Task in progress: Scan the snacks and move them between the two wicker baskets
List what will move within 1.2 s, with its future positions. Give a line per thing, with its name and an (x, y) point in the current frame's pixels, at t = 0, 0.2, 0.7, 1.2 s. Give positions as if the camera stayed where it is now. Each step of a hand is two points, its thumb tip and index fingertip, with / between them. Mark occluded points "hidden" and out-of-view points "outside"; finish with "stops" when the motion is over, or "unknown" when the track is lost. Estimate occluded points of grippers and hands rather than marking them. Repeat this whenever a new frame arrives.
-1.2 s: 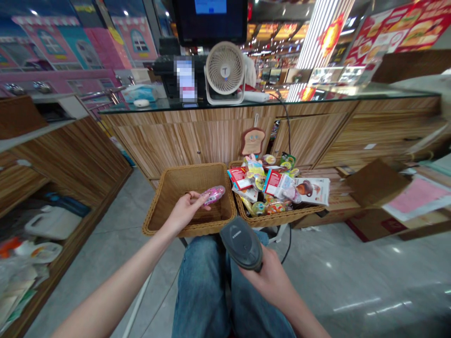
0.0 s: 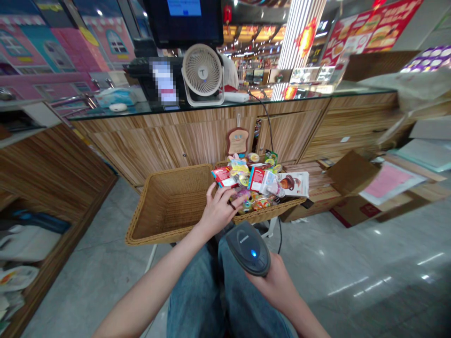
dark gray barcode scanner: (249, 249) (247, 250) (250, 249) (213, 254)
left hand: (239, 207)/(246, 197) (235, 203)/(246, 198) (232, 207)/(239, 194) (216, 298)/(196, 225)
right hand: (247, 266)/(245, 264) (246, 266)/(244, 266) (247, 266)/(246, 267) (223, 276)/(216, 259)

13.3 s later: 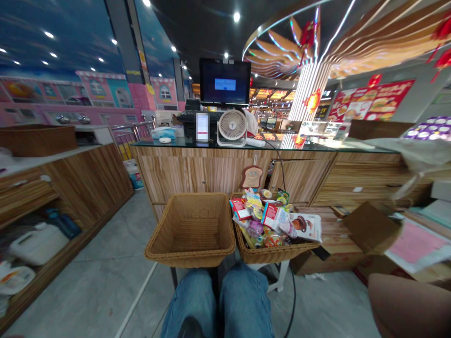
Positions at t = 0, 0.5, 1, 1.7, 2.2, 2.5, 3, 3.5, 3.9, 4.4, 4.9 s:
dark gray barcode scanner: (190, 329) (190, 329) (190, 329) (217, 310) (238, 295) (239, 293) (247, 277) (255, 257) stops
long red biscuit stick box: (240, 208) (240, 208) (240, 208) (240, 208) (240, 208) (240, 208) (231, 208) (226, 213) (225, 214) (228, 218) (222, 210)

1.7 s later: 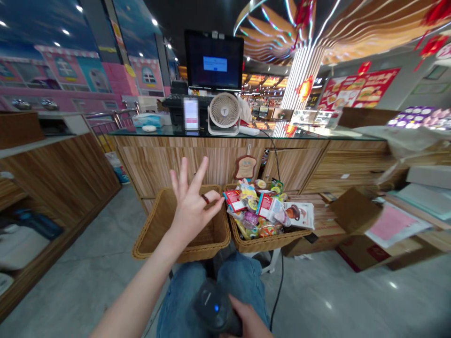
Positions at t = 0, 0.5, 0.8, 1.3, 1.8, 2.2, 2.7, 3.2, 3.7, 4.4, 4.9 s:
dark gray barcode scanner: (214, 306) (233, 292) (234, 293) (242, 277) (253, 256) (249, 253) (249, 252) (252, 254) (256, 256) (261, 256) (255, 252)
long red biscuit stick box: (234, 200) (234, 200) (234, 201) (225, 201) (220, 207) (220, 208) (222, 211) (216, 204) (195, 226) stops
yellow bunny-shaped snack pack: (248, 192) (248, 192) (248, 192) (248, 192) (248, 192) (248, 192) (248, 192) (248, 192) (248, 192) (247, 194) (232, 210)
left hand: (219, 198)/(214, 201) (231, 214)/(217, 187) (236, 213)/(226, 191) (216, 219)/(209, 195) (208, 226)/(200, 203) (206, 226)/(199, 203) (207, 227)/(202, 206) (204, 224)/(194, 203) (220, 223)/(206, 194) (245, 206)/(240, 180) (226, 224)/(219, 194)
right hand: outside/(213, 318) (234, 321)/(227, 300) (236, 319)/(227, 302) (239, 298)/(239, 303) (245, 273)/(244, 278) (247, 271)/(243, 265) (247, 270)/(245, 266) (249, 272)/(247, 271) (253, 274)/(252, 277) (259, 274)/(256, 277) (251, 270)/(249, 268)

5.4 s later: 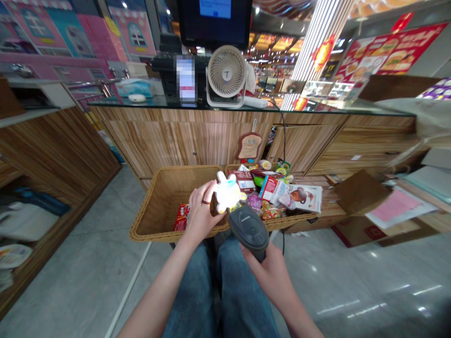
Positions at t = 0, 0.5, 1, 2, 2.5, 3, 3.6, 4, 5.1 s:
dark gray barcode scanner: (249, 228) (252, 238) (259, 240) (255, 234) (255, 234) (260, 236) (265, 251) (267, 255) (258, 240)
small pink-purple snack pack: (254, 201) (254, 201) (254, 201) (254, 201) (254, 201) (254, 201) (254, 201) (256, 206) (234, 206)
yellow bunny-shaped snack pack: (228, 192) (214, 191) (181, 204) (181, 204) (181, 204) (181, 204) hidden hidden hidden
dark red snack packet: (244, 179) (244, 179) (244, 179) (233, 189) (232, 190) (213, 186) (184, 201) stops
left hand: (222, 208)/(215, 181) (213, 206)/(200, 179) (227, 204)/(215, 174) (227, 206)/(222, 178) (227, 206)/(221, 180) (212, 200)/(200, 176) (226, 208)/(216, 181) (256, 218)/(261, 199) (226, 214)/(230, 201)
right hand: (245, 246)/(242, 244) (248, 255)/(245, 253) (253, 258)/(251, 257) (248, 253)/(248, 254) (251, 251)/(249, 251) (255, 254)/(254, 256) (261, 268)/(261, 274) (264, 271)/(263, 275) (254, 258)/(252, 260)

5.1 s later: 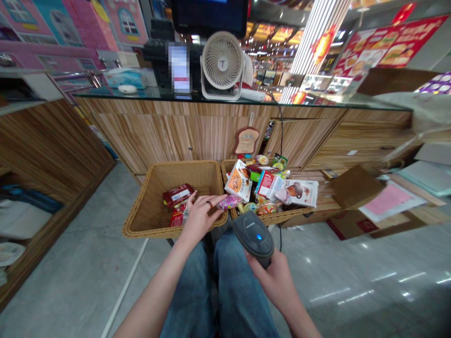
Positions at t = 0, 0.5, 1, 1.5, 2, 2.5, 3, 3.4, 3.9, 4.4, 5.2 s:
small pink-purple snack pack: (229, 202) (229, 204) (225, 207) (222, 204) (221, 203) (199, 203) (178, 217) hidden hidden hidden hidden
white and orange snack box: (239, 181) (239, 181) (239, 181) (239, 181) (239, 181) (239, 181) (239, 181) (239, 183) (225, 185) (222, 185) (183, 192)
left hand: (221, 209)/(226, 197) (225, 211)/(222, 199) (223, 213)/(225, 202) (222, 209)/(222, 198) (219, 208)/(220, 198) (207, 198)/(201, 187) (219, 193)/(232, 179) (224, 191)/(235, 183) (213, 203)/(218, 190) (213, 203)/(216, 191) (186, 197)/(182, 182)
right hand: (249, 253)/(247, 254) (248, 252)/(249, 257) (246, 254)/(243, 251) (246, 254)/(242, 250) (244, 254)/(240, 247) (247, 255)/(243, 251) (251, 256)/(248, 254) (255, 255)/(252, 256) (249, 254)/(248, 256) (251, 254)/(246, 243) (254, 255)/(252, 255)

